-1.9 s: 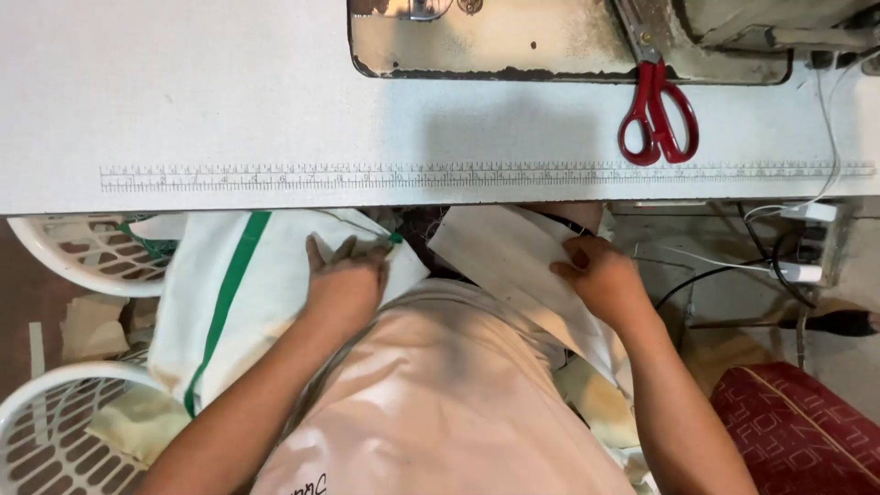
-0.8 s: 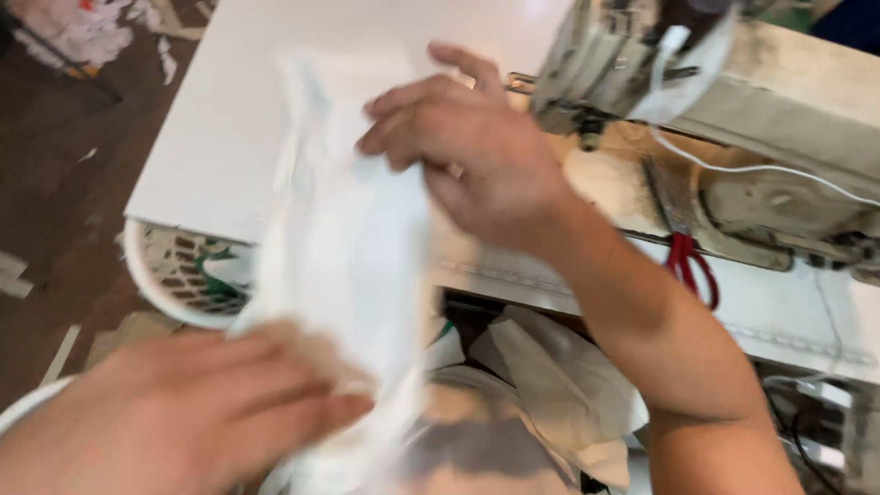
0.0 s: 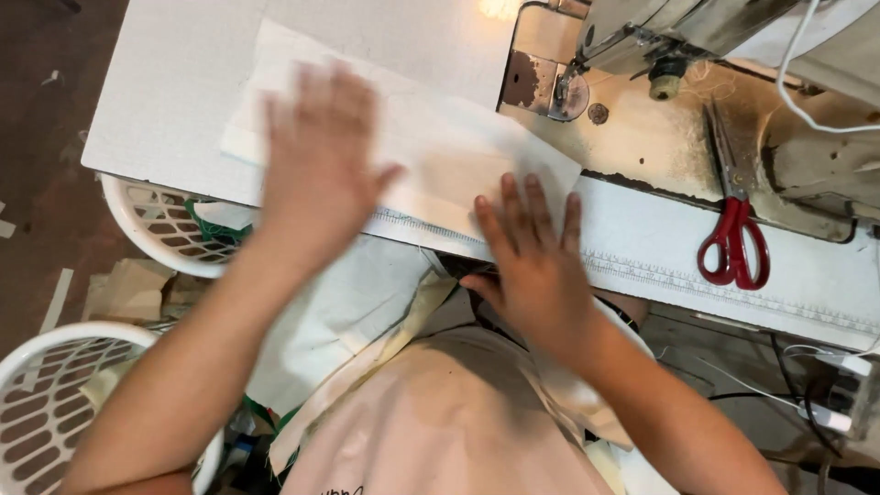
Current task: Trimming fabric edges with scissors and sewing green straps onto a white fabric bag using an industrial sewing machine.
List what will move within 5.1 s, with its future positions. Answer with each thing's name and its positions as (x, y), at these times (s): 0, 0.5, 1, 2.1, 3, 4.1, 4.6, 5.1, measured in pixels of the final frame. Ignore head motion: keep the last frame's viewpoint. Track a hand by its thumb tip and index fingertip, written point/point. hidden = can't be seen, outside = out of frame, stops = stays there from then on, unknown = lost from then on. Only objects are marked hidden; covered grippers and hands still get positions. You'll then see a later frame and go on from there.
red-handled scissors: (734, 206) (734, 206) (734, 206) (736, 197) (576, 309) (627, 306) (612, 269) (740, 195)
hemmed white fabric strip: (399, 148) (395, 118) (380, 125) (392, 124) (389, 168) (390, 136) (387, 132) (388, 147)
left hand: (404, 165)/(366, 76) (473, 191)/(458, 118) (292, 19)/outside (546, 133)/(555, 101) (522, 242)/(548, 176) (501, 258)/(512, 201) (499, 259)/(497, 209) (541, 209)/(540, 143)
right hand: (457, 278)/(480, 200) (596, 270)/(620, 223) (497, 271)/(512, 202) (722, 253)/(739, 237) (615, 329)/(566, 386) (632, 339)/(653, 350) (614, 319)/(652, 314) (688, 210)/(736, 260)

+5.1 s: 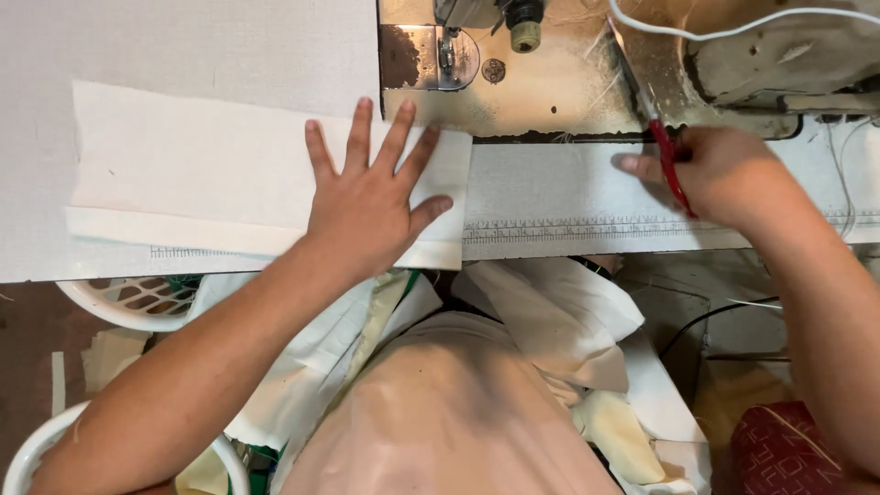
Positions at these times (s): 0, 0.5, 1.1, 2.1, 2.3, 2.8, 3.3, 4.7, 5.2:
red-handled scissors: (657, 128) (647, 91) (647, 91) (647, 91) (647, 91) (647, 91) (644, 90) (518, 261) (513, 202)
hemmed white fabric strip: (268, 179) (269, 156) (272, 133) (267, 144) (267, 144) (267, 144) (272, 143) (273, 125) (263, 109)
left hand: (451, 199)/(435, 127) (460, 171)/(429, 88) (469, 146)/(428, 59) (365, 241)/(319, 165) (425, 284)/(400, 195) (383, 237)/(362, 170) (396, 194)/(387, 190) (365, 202)/(365, 173) (352, 126)/(351, 111)
right hand: (608, 158)/(667, 200) (477, 152)/(458, 114) (473, 108)/(456, 93) (464, 310)/(452, 295) (428, 295)/(409, 291) (475, 379)/(453, 334) (661, 154)/(673, 115) (541, 290)/(528, 317) (516, 263)/(572, 232)

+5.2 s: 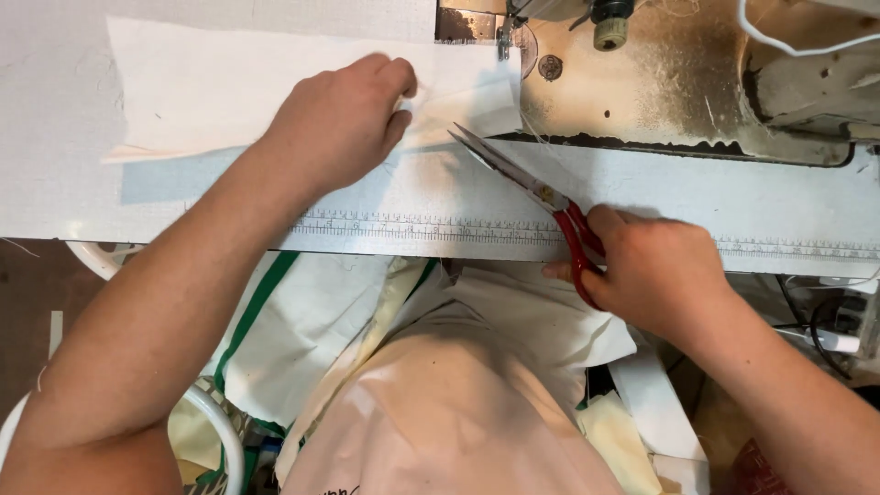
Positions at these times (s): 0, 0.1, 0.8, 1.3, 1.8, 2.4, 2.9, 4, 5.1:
red-handled scissors: (561, 206) (562, 204) (546, 189) (557, 202) (537, 214) (692, 168) (697, 177) stops
hemmed white fabric strip: (314, 85) (309, 89) (306, 89) (311, 86) (320, 96) (319, 107) (313, 101) (318, 96) (331, 100)
left hand: (402, 112)/(401, 97) (404, 104)/(431, 92) (401, 107)/(408, 109) (430, 105)/(411, 123) (427, 105)/(408, 106) (397, 202)/(408, 168) (395, 143)/(388, 108) (104, 69)/outside (112, 27)/(99, 42)
right hand: (552, 269)/(612, 243) (554, 264)/(611, 235) (540, 255)/(600, 220) (550, 266)/(606, 232) (569, 260)/(577, 231) (674, 235)/(704, 201) (434, 253)/(461, 248) (469, 227)/(485, 144) (583, 190)/(608, 127)

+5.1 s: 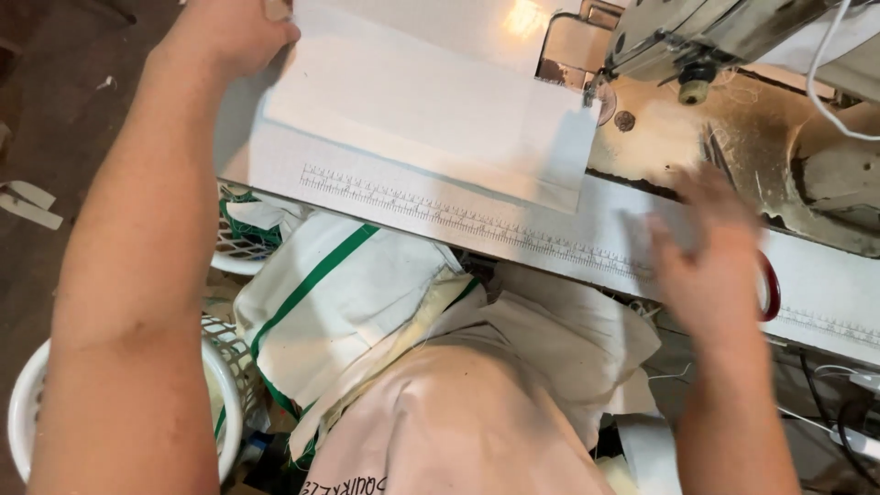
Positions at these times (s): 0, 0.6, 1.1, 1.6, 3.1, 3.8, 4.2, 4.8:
red-handled scissors: (749, 241) (735, 240) (411, 171) (332, 111) (760, 240) (768, 239) stops
white bag panel with green strap: (351, 302) (351, 302) (351, 302) (351, 302) (354, 307) (299, 338) (171, 373) (441, 235)
left hand: (287, 25)/(273, 34) (262, 5)/(248, 6) outside (279, 18)/outside (345, 227)/(330, 216) (203, 319)/(212, 303) (40, 367)/(54, 335) (352, 96)/(337, 94)
right hand: (642, 222)/(671, 174) (735, 300)/(749, 281) (428, 177)/(457, 250) (323, 110)/(352, 175) (738, 291)/(771, 280) (441, 353)/(444, 338) (378, 305)/(371, 278) (640, 255)/(650, 249)

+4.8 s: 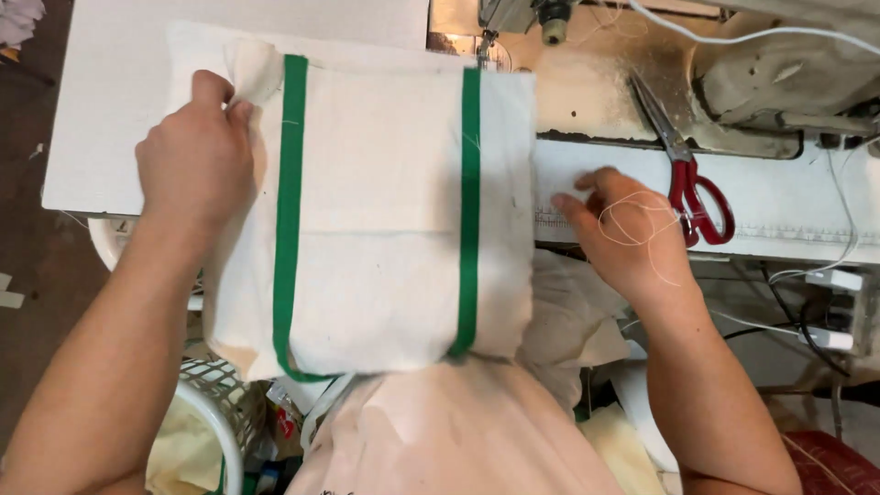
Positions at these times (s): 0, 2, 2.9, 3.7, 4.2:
white bag panel with green strap: (374, 227) (338, 116) (347, 142) (326, 137) (340, 106)
right hand: (547, 201)/(562, 193) (457, 262)/(463, 274) (460, 257)/(463, 271) (528, 61)/(560, 81) (517, 94)/(515, 78)

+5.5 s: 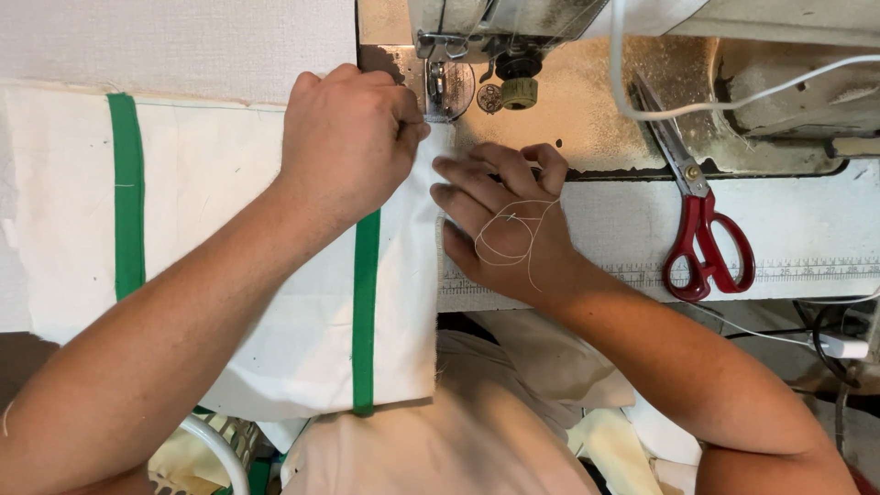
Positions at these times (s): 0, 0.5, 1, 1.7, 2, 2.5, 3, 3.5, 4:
white bag panel with green strap: (234, 247) (239, 260) (295, 275) (304, 270) (303, 269) (300, 262) (316, 248) (325, 238) (326, 233)
left hand: (414, 122)/(416, 134) (415, 141)/(397, 125) (414, 163)/(414, 115) (391, 114)/(350, 128) (375, 130)/(362, 128) (374, 100)/(364, 101) (372, 88)/(392, 102) (404, 70)/(396, 97) (417, 63)/(394, 84)
right hand: (446, 217)/(439, 191) (452, 226)/(444, 176) (494, 203)/(485, 148) (501, 207)/(485, 148) (505, 204)/(485, 149) (509, 195)/(487, 149) (444, 188)/(445, 130) (449, 193)/(449, 115) (449, 188)/(449, 110)

